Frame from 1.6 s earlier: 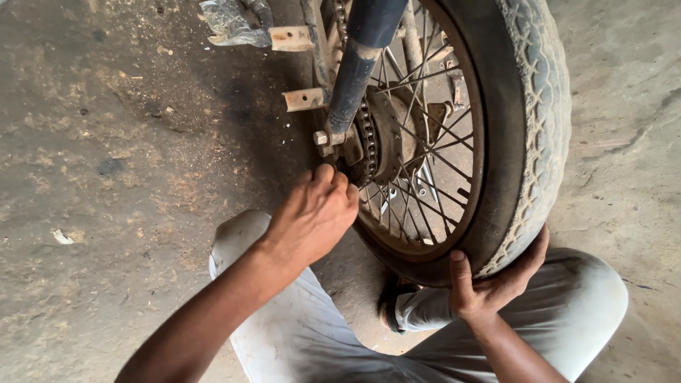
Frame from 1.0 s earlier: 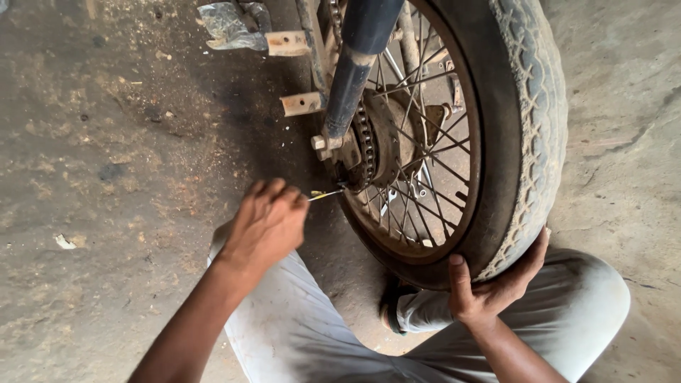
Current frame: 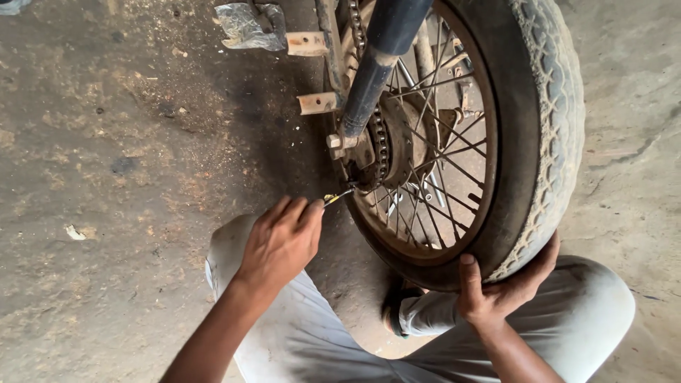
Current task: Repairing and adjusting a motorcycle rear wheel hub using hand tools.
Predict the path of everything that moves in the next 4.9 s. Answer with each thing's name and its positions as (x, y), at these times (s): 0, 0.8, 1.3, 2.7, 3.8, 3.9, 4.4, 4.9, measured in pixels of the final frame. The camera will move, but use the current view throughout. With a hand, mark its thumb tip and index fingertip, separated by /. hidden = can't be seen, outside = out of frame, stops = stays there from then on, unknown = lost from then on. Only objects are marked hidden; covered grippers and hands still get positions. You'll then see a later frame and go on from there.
small spanner with yellow band: (333, 198) (340, 188) (331, 211) (364, 211) (335, 194) (330, 193) (357, 222) (326, 201)
left hand: (316, 215)/(315, 204) (337, 196)/(343, 194) (321, 228)/(319, 224) (371, 228)/(371, 229) (314, 203)/(315, 196) (308, 200)/(308, 196) (357, 235)/(353, 232) (306, 216)/(309, 203)

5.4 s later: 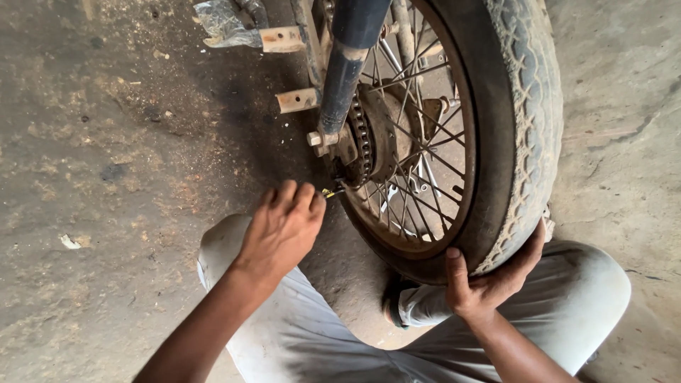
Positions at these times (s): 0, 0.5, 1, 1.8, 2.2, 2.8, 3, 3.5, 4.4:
small spanner with yellow band: (330, 194) (328, 192) (324, 188) (328, 198) (330, 192) (327, 198) (332, 195) (337, 193) (320, 206)
left hand: (306, 211)/(311, 194) (308, 216)/(311, 197) (312, 195)/(314, 189) (310, 214)/(310, 200) (308, 209)/(314, 191) (304, 215)/(311, 196) (306, 212)/(315, 192) (326, 204)/(328, 200) (299, 229)/(304, 205)
right hand: (452, 250)/(544, 223) (451, 252)/(544, 227) (458, 251)/(556, 229) (464, 255)/(563, 228) (460, 253)/(557, 227) (462, 257)/(560, 230) (462, 255)/(560, 229) (465, 253)/(561, 229) (461, 255)/(556, 226)

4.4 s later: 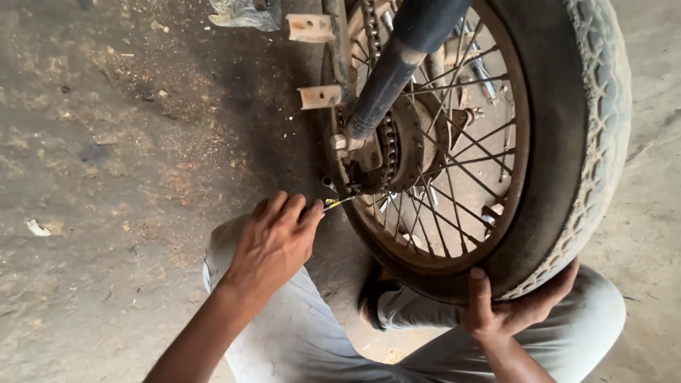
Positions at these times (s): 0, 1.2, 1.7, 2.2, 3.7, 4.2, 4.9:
small spanner with yellow band: (333, 204) (371, 207) (333, 205) (338, 196) (385, 198) (337, 198) (336, 182)
left hand: (308, 226)/(317, 201) (377, 227)/(376, 230) (303, 219)/(303, 208) (304, 214)/(314, 191) (408, 214)/(421, 230) (325, 197)/(327, 213) (316, 186)/(309, 186)

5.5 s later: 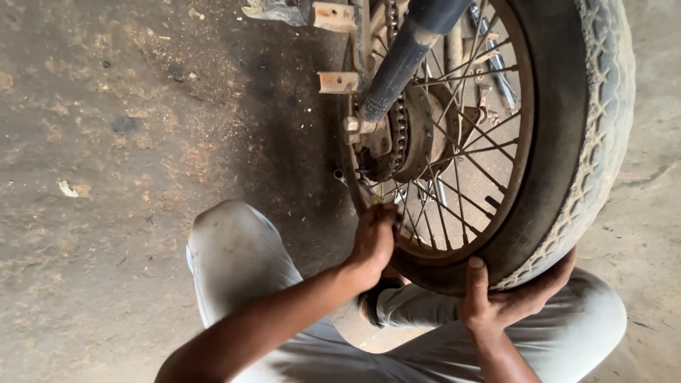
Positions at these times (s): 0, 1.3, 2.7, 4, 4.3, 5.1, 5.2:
small spanner with yellow band: (378, 199) (377, 202) (343, 195) (335, 203) (345, 183) (357, 181) (358, 181)
left hand: (387, 209)/(400, 216) (377, 212)/(390, 214) (330, 197)/(335, 204) (327, 213)/(328, 208) (309, 194)/(325, 178) (332, 197)/(336, 187) (333, 196)/(338, 186)

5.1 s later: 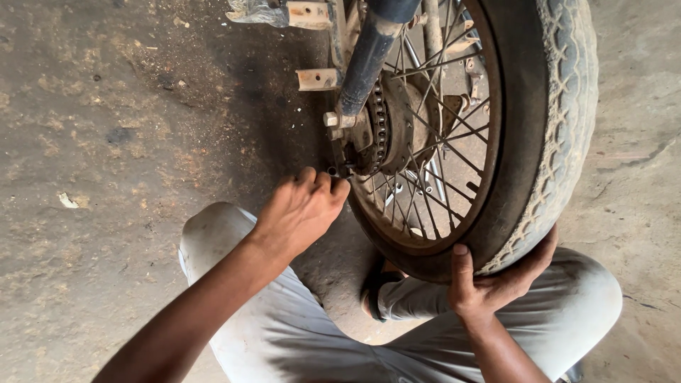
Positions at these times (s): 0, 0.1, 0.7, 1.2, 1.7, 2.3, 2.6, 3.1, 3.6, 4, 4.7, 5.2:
small spanner with yellow band: (347, 178) (348, 177) (338, 179) (367, 185) (336, 196) (337, 180) (334, 178) (376, 194) (351, 170) hidden hidden hidden
left hand: (322, 195)/(325, 185) (323, 195)/(327, 183) (327, 183)/(328, 181) (377, 188)/(382, 190) (324, 206)/(323, 195) (307, 192)/(323, 170) (303, 189)/(321, 171) (399, 209)/(404, 214) (358, 175)/(348, 176) (352, 171)/(361, 180) (343, 175)/(355, 184) (345, 175)/(354, 182)

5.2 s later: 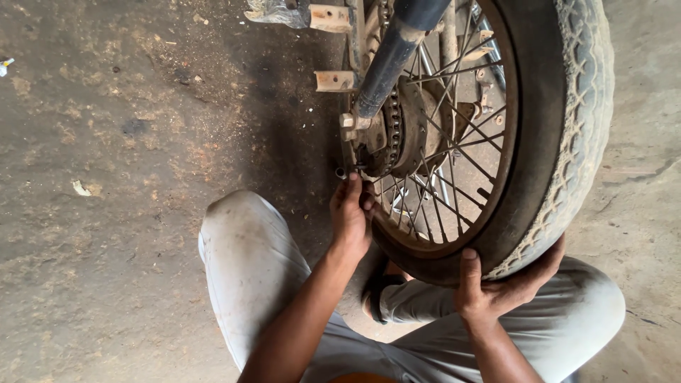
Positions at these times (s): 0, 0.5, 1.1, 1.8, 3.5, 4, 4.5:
right hand: (467, 251)/(561, 238) (464, 252)/(560, 235) (465, 251)/(557, 238) (469, 250)/(563, 239) (470, 183)/(455, 184) (538, 194)/(538, 179) (518, 269)/(509, 270)

